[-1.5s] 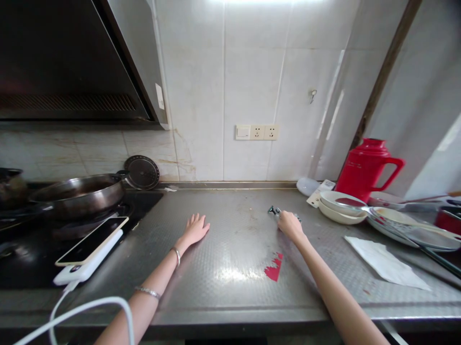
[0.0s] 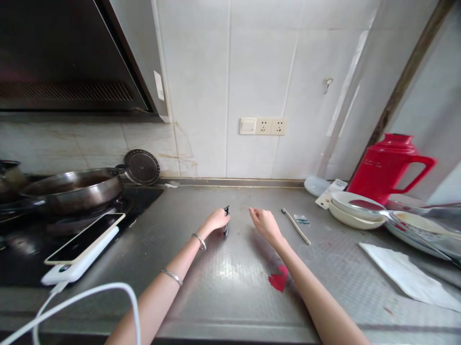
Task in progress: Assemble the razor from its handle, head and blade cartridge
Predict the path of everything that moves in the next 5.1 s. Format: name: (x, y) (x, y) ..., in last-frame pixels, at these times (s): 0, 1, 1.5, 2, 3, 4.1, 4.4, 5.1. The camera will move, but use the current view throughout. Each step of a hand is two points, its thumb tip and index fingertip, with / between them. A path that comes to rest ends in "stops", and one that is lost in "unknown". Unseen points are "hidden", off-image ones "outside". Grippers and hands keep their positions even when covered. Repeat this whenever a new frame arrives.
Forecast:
white toothbrush-like stick: (296, 226) (293, 220) (293, 220) (264, 223) (241, 226) stops
blade cartridge in clear case: (302, 219) (302, 219) (302, 219) (302, 219) (302, 219) (302, 218) (301, 219) (258, 219)
left hand: (228, 217)/(226, 224) (227, 224)/(225, 227) (229, 223)/(227, 225) (228, 218)/(226, 224) (232, 223)/(228, 224) (220, 213)/(219, 217) stops
right hand: (250, 209)/(253, 222) (293, 219)/(293, 218) (294, 222)/(293, 222) (264, 217)/(262, 218) (241, 221)/(240, 221) (308, 225)/(303, 211) (308, 224)/(300, 213) (262, 222)/(257, 212)

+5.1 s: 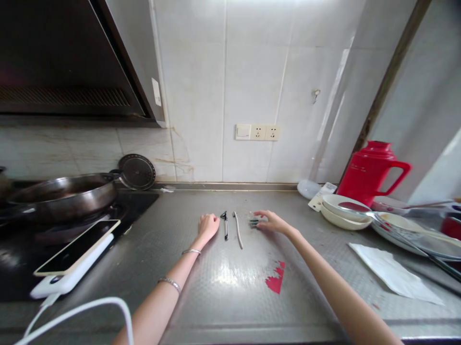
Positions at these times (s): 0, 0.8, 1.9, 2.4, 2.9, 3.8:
left hand: (216, 218)/(216, 223) (216, 219)/(216, 223) (211, 216)/(205, 212) (210, 219)/(205, 214) (210, 219)/(205, 214) (229, 221)/(224, 221)
right hand: (258, 226)/(253, 215) (248, 229)/(245, 215) (262, 220)/(260, 216) stops

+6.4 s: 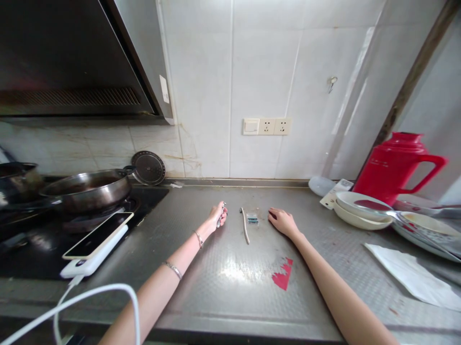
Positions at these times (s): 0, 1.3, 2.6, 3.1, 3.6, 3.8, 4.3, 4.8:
black and silver razor handle: (221, 215) (234, 219) (236, 216) (237, 216) (234, 218) (235, 218) (238, 214) (238, 214)
white toothbrush-like stick: (245, 225) (245, 222) (257, 208) (260, 208) (253, 209) (253, 210) (257, 205) (257, 206)
left hand: (224, 203)/(226, 211) (238, 211)/(240, 213) (245, 218)/(240, 216) (244, 217)/(239, 215) (242, 218)/(237, 216) (242, 218)/(237, 216) (245, 216)/(240, 214) (246, 216)/(241, 214)
right hand: (270, 216)/(267, 213) (244, 227)/(247, 233) (263, 208)/(260, 210) (263, 210)/(260, 214) (259, 211)/(255, 211) (260, 210)/(256, 212) (265, 206)/(261, 207) (264, 207)/(259, 207)

